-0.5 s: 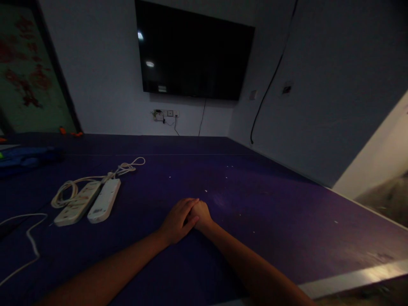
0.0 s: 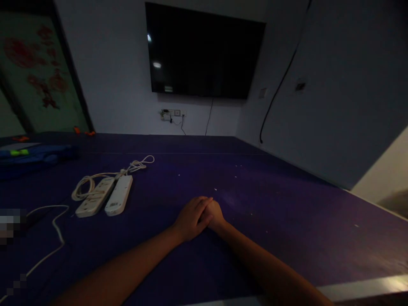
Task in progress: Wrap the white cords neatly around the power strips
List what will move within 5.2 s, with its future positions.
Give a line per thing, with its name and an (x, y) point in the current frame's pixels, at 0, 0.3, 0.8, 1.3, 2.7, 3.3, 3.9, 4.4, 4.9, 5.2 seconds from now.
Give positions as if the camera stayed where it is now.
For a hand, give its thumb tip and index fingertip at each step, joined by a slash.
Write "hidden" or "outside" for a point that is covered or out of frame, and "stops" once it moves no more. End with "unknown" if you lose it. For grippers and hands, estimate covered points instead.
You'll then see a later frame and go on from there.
left hand: (211, 218)/(214, 200) (211, 217)/(210, 196) (209, 215)/(200, 189) (215, 226)/(205, 221) (214, 225)/(203, 227) stops
right hand: (198, 210)/(197, 208) (199, 207)/(198, 205) (200, 199)/(196, 190) (191, 214)/(181, 204) (192, 219)/(184, 208) stops

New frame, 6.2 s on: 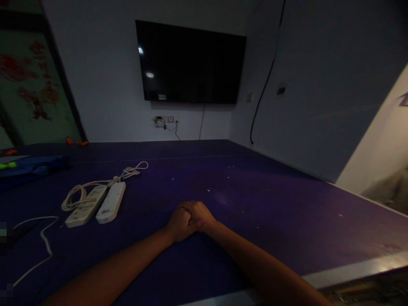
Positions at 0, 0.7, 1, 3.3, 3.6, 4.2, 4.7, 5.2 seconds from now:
white power strip with blue sockets and cord: (111, 202) (111, 202) (111, 202) (116, 198) (117, 192) (133, 169) (168, 189) (181, 205)
left hand: (205, 223)/(195, 227) (205, 223)/(195, 227) (205, 222)/(195, 228) (125, 186)/(119, 180) (127, 177)/(123, 168) (157, 165)/(157, 149) (187, 175)/(187, 158) (182, 183)/(189, 188)
right hand: (186, 219)/(177, 211) (185, 219)/(177, 211) (185, 219)/(177, 211) (189, 203)/(187, 199) (190, 202)/(188, 199) (201, 188)/(209, 171) (218, 180)/(215, 175) (218, 185)/(213, 186)

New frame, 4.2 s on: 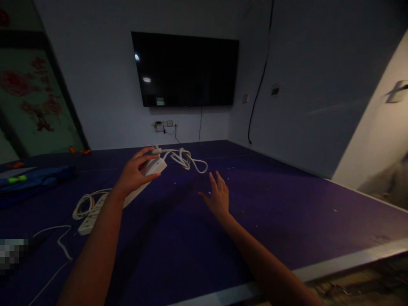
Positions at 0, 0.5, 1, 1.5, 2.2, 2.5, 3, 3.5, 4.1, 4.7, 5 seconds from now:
white power strip with blue sockets and cord: (142, 182) (172, 196) (184, 209) (184, 213) (184, 214) (184, 216) (186, 221) (184, 220) (183, 222) (182, 226) (182, 225)
left hand: (160, 174)/(159, 159) (188, 182)/(187, 165) (184, 188)/(191, 192) (185, 191)/(190, 191) (186, 195)/(184, 189) (186, 193)/(183, 188) (198, 208)/(195, 196) (199, 218)/(192, 197) (194, 217)/(190, 196) (185, 208)/(192, 200) (181, 205)/(188, 198)
right hand: (202, 191)/(208, 175) (218, 183)/(214, 178) (218, 188)/(213, 189) (216, 188)/(212, 189) (216, 189)/(210, 187) (215, 189)/(210, 188) (200, 195)/(202, 184) (194, 200)/(198, 186) (195, 196)/(195, 188) (194, 198)/(193, 194) (195, 196)/(190, 192)

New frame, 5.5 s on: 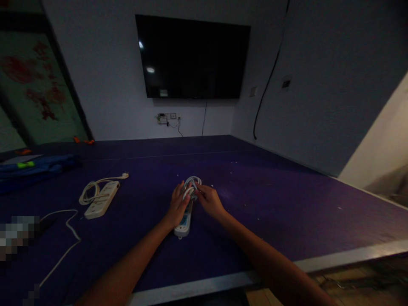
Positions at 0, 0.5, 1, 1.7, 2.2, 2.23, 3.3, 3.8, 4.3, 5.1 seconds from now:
white power strip with blue sockets and cord: (184, 215) (183, 214) (181, 216) (184, 207) (182, 206) (182, 206) (175, 199) stops
left hand: (188, 197)/(191, 186) (182, 189)/(189, 192) (174, 182)/(183, 188) (194, 199)/(175, 178) (190, 201)/(192, 184) (189, 200)/(190, 183) (184, 194)/(176, 177) (185, 194)/(181, 185) (180, 187)/(180, 185) (180, 188)/(180, 189)
right hand: (195, 192)/(190, 185) (197, 193)/(192, 185) (196, 193)/(194, 185) (201, 186)/(199, 179) (203, 186)/(198, 176) (203, 186)/(198, 177) (195, 194)/(190, 186) (198, 190)/(196, 184) (201, 188)/(199, 185) (212, 179)/(208, 182)

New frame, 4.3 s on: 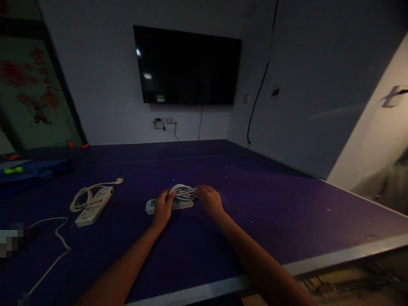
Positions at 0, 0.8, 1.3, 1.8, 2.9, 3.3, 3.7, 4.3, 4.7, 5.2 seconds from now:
left hand: (175, 192)/(175, 189) (175, 193)/(175, 194) (183, 207)/(190, 205) (193, 219)/(190, 199) (184, 201)/(182, 192) (181, 199)/(178, 191) (181, 199)/(179, 191) (177, 193)/(179, 194) stops
right hand: (196, 192)/(194, 189) (207, 183)/(203, 186) (213, 179)/(210, 184) (223, 176)/(219, 179) (213, 181)/(207, 186) (205, 188)/(204, 193) (197, 194)/(195, 184) (203, 189)/(196, 187) (201, 188)/(197, 187) (199, 191)/(194, 190)

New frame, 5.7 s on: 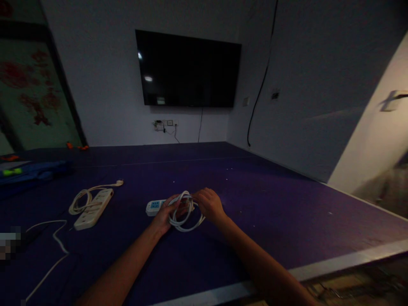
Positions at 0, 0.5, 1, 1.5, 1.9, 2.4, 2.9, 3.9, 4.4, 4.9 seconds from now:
left hand: (181, 200)/(181, 197) (177, 196)/(182, 200) (181, 198)/(181, 201) (181, 198)/(182, 201) (173, 194)/(175, 199) (176, 195)/(178, 193) (182, 199)/(184, 198) (171, 193)/(173, 198) (172, 193)/(173, 195) (178, 197)/(178, 197)
right hand: (197, 198)/(191, 198) (195, 199)/(191, 197) (195, 199)/(191, 199) (191, 201)/(190, 195) (193, 201)/(193, 192) (197, 195)/(195, 194) (191, 202)/(187, 194) (190, 212)/(191, 193) (191, 205)/(191, 195) (181, 214)/(186, 197)

